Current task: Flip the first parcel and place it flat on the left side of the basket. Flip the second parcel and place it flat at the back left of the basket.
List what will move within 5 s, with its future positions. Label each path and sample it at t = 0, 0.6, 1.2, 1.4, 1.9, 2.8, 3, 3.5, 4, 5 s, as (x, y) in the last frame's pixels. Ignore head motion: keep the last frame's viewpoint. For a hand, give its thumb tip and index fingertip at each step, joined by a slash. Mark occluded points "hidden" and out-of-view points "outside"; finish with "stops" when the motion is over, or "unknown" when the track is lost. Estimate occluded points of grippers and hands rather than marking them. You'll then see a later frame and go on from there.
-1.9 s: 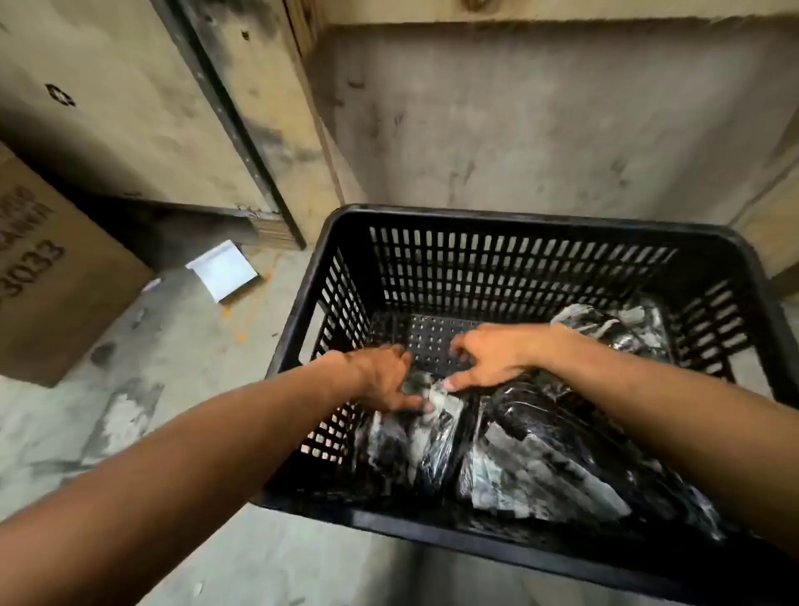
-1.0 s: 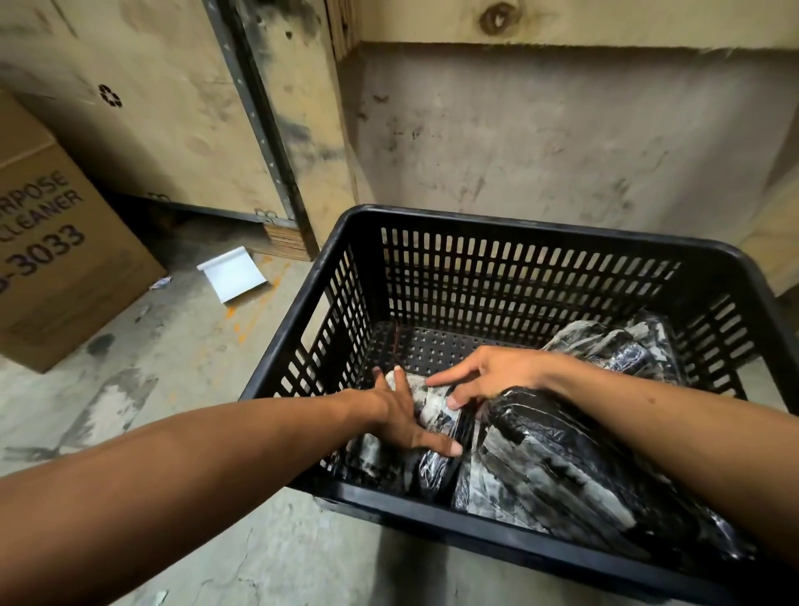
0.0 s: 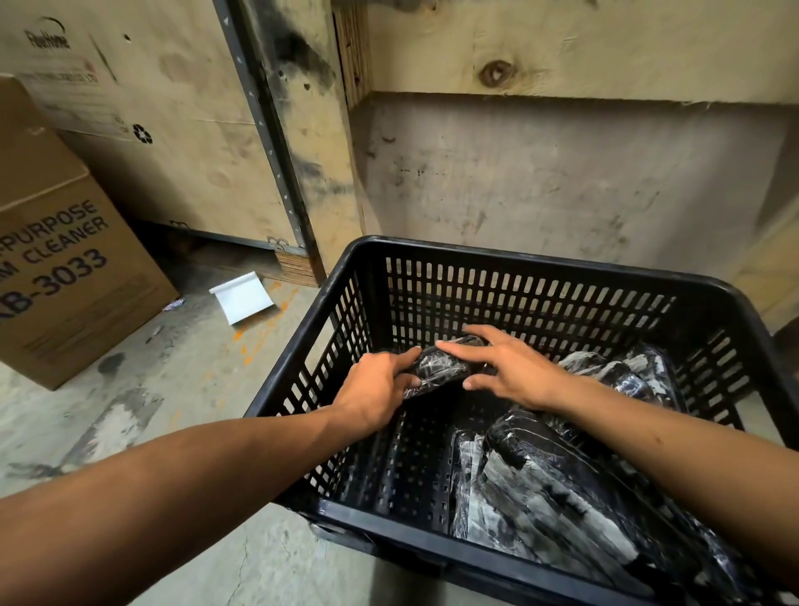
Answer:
black plastic-wrapped parcel with white label: (439, 365) (445, 353) (441, 371) (450, 365) (415, 372) (408, 366) (408, 364) (400, 384) stops
black plastic-wrapped parcel with white label: (581, 497) (581, 497) (581, 497) (581, 497) (581, 497) (581, 497) (581, 497) (581, 497) (565, 478) (515, 447)
left hand: (414, 371)/(418, 340) (416, 342)/(390, 282) (413, 348)/(421, 327) (424, 345)/(397, 303) (404, 397)/(391, 348) (400, 401)/(398, 351) (401, 401)/(396, 352) (438, 424)/(447, 371) (517, 459)/(526, 400) (467, 398)/(473, 389)
right hand: (464, 384)/(433, 341) (474, 293)/(464, 285) (467, 358)/(462, 302) (469, 356)/(463, 315) (428, 403)/(452, 350) (434, 416)/(425, 362) (433, 415)/(425, 361) (469, 370)/(450, 341) (550, 489)/(520, 412) (542, 445)/(516, 405)

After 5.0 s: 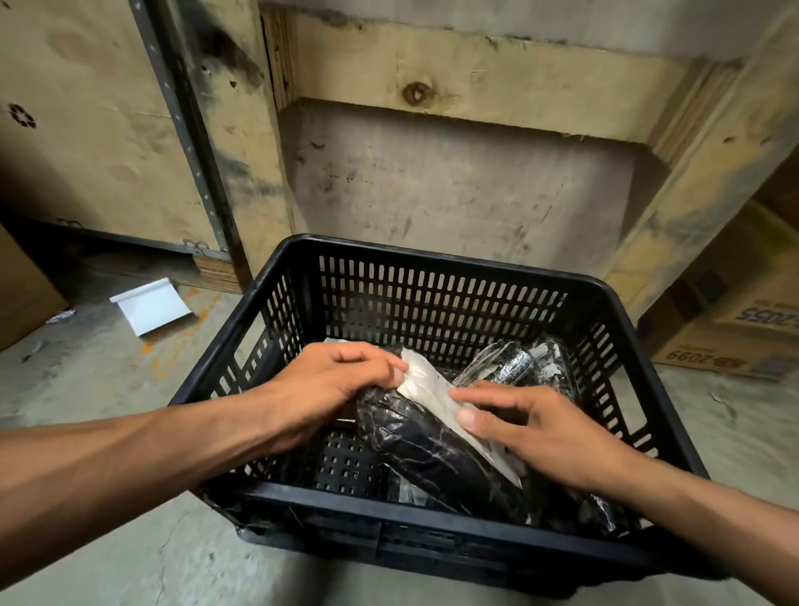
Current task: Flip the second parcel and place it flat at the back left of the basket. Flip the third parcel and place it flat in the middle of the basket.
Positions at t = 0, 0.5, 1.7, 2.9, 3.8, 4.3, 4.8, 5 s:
black plastic-wrapped parcel with white label: (443, 431) (407, 355) (377, 373) (345, 365) stops
black plastic-wrapped parcel with white label: (497, 371) (497, 371) (497, 371) (497, 371) (497, 371) (499, 376) (478, 369) (473, 345)
left hand: (399, 385)/(404, 377) (351, 335)/(361, 306) (352, 397)/(338, 315) (336, 389)/(323, 334) (378, 404)/(374, 350) (498, 419)/(487, 370) (458, 381)/(466, 335) (446, 337)/(440, 295)
right hand: (465, 418)/(443, 388) (439, 382)/(448, 320) (391, 391)/(402, 340) (353, 394)/(366, 337) (419, 378)/(396, 337) (522, 395)/(484, 359) (502, 351)/(473, 326) (493, 300)/(475, 291)

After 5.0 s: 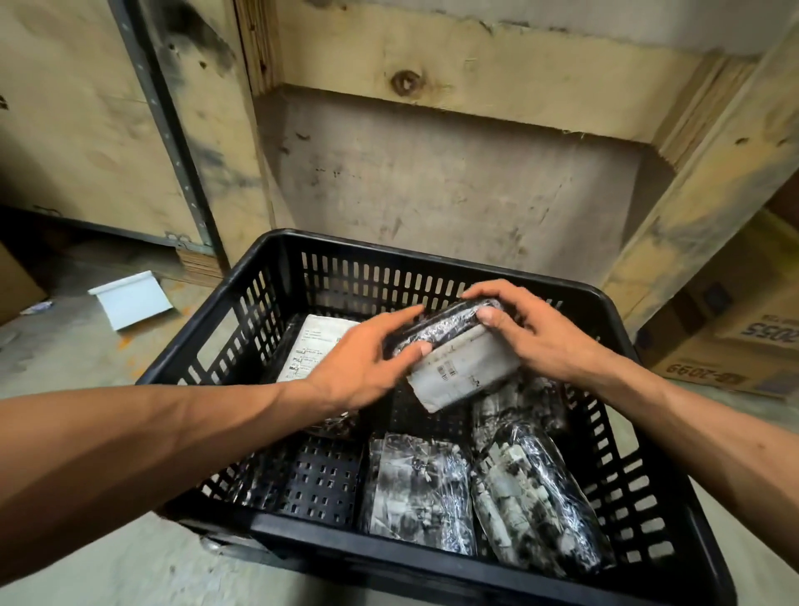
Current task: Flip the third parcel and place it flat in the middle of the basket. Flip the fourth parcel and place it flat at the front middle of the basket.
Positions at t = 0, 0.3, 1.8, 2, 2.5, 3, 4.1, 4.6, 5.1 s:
black plastic-wrapped parcel with white label: (456, 355) (438, 344) (360, 373) (340, 360) (330, 346) (329, 344) (319, 343) stops
left hand: (427, 346)/(423, 300) (410, 331)/(407, 268) (326, 395)/(334, 307) (308, 374)/(319, 294) (299, 351)/(299, 310) (322, 369)/(298, 307) (393, 465)/(403, 438) (407, 475)/(396, 437) (418, 441)/(413, 442)
right hand: (480, 308)/(461, 297) (470, 268)/(451, 271) (375, 386)/(389, 326) (355, 366)/(373, 310) (329, 375)/(354, 309) (326, 382)/(348, 317) (450, 472)/(422, 433) (450, 462)/(420, 436) (439, 442)/(433, 441)

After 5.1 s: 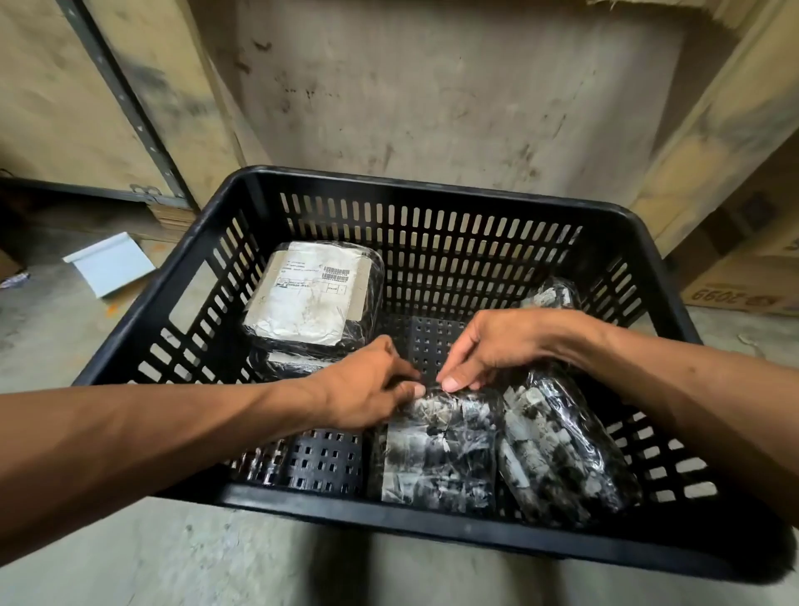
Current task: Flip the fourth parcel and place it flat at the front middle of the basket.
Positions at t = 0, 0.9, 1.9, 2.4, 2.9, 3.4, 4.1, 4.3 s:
black plastic-wrapped parcel with white label: (437, 447) (437, 445) (457, 282) (453, 312) (459, 322) (442, 350) (434, 347) (434, 345)
left hand: (426, 392)/(421, 393) (414, 419)/(429, 398) (442, 273)/(427, 233) (438, 325)/(431, 243) (451, 336)/(425, 253) (420, 355)/(416, 306) (434, 363)/(403, 318) (432, 362)/(402, 324)
right hand: (449, 391)/(442, 391) (446, 434)/(439, 405) (490, 305)/(498, 277) (458, 329)/(500, 234) (469, 327)/(491, 266) (457, 361)/(463, 314) (456, 388)/(445, 316) (468, 381)/(444, 321)

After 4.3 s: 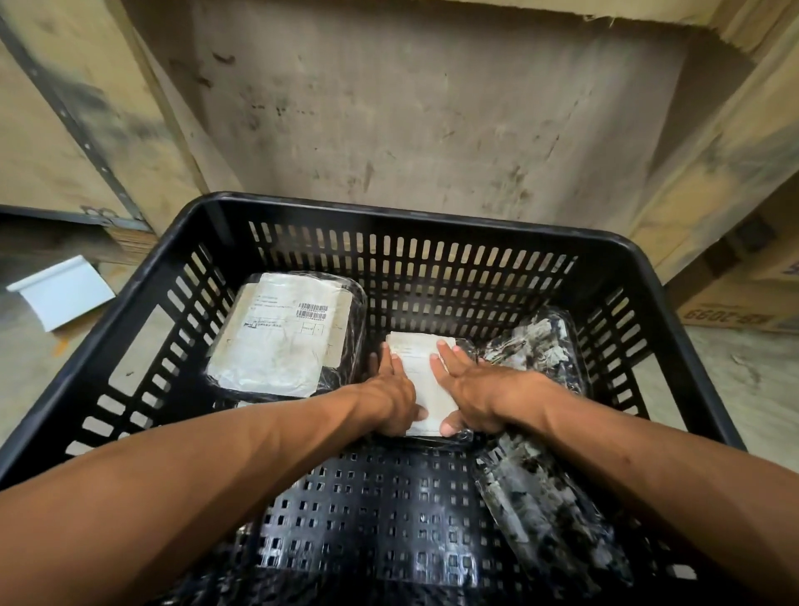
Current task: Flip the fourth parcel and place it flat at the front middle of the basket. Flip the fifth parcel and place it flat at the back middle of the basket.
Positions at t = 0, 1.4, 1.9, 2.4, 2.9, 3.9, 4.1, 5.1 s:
black plastic-wrapped parcel with white label: (422, 387) (420, 410) (420, 410) (420, 410) (420, 410) (420, 410) hidden hidden
black plastic-wrapped parcel with white label: (549, 515) (559, 514) (524, 526) (516, 525) (459, 453) (445, 367) (449, 383) (426, 380)
left hand: (420, 401)/(387, 357) (540, 446)/(525, 407) (472, 463)/(465, 458) (475, 458)/(465, 475) (404, 403)/(425, 406) (422, 382)/(378, 279) (427, 395)/(390, 301) (390, 402)/(410, 338)
right hand: (459, 419)/(432, 352) (553, 445)/(524, 404) (504, 469)/(495, 456) (521, 468)/(500, 452) (487, 427)/(469, 376) (469, 394)/(516, 290) (458, 420)/(498, 312) (446, 403)/(455, 340)

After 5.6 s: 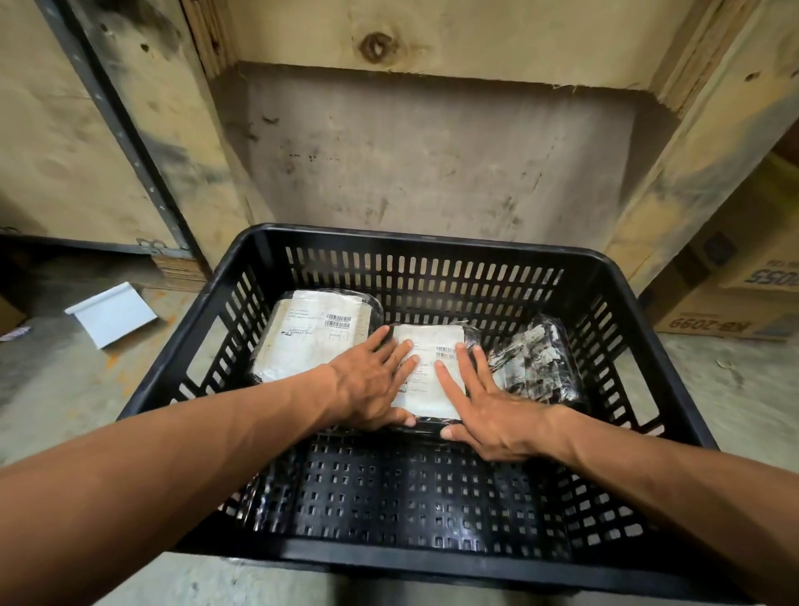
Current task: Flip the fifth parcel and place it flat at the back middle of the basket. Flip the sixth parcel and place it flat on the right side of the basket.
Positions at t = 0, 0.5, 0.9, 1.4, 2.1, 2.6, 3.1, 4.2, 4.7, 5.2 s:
black plastic-wrapped parcel with white label: (534, 366) (534, 366) (534, 366) (559, 391) (585, 365) (582, 366) (662, 397) hidden (414, 276) (468, 333)
left hand: (416, 411)/(419, 348) (415, 414)/(419, 352) (472, 439)/(496, 385) (545, 418)/(576, 370) (548, 410)/(552, 352) (536, 399)/(551, 353) (515, 415)/(554, 380) (420, 288)/(394, 170) (399, 261)/(330, 170) (441, 328)/(382, 242)
right hand: (445, 432)/(443, 364) (445, 435)/(438, 363) (531, 374)/(506, 334) (563, 374)/(528, 355) (534, 361)/(500, 319) (529, 347)/(502, 323) (537, 351)/(512, 335) (481, 221)/(477, 189) (421, 289)/(461, 213) (462, 326)/(491, 244)

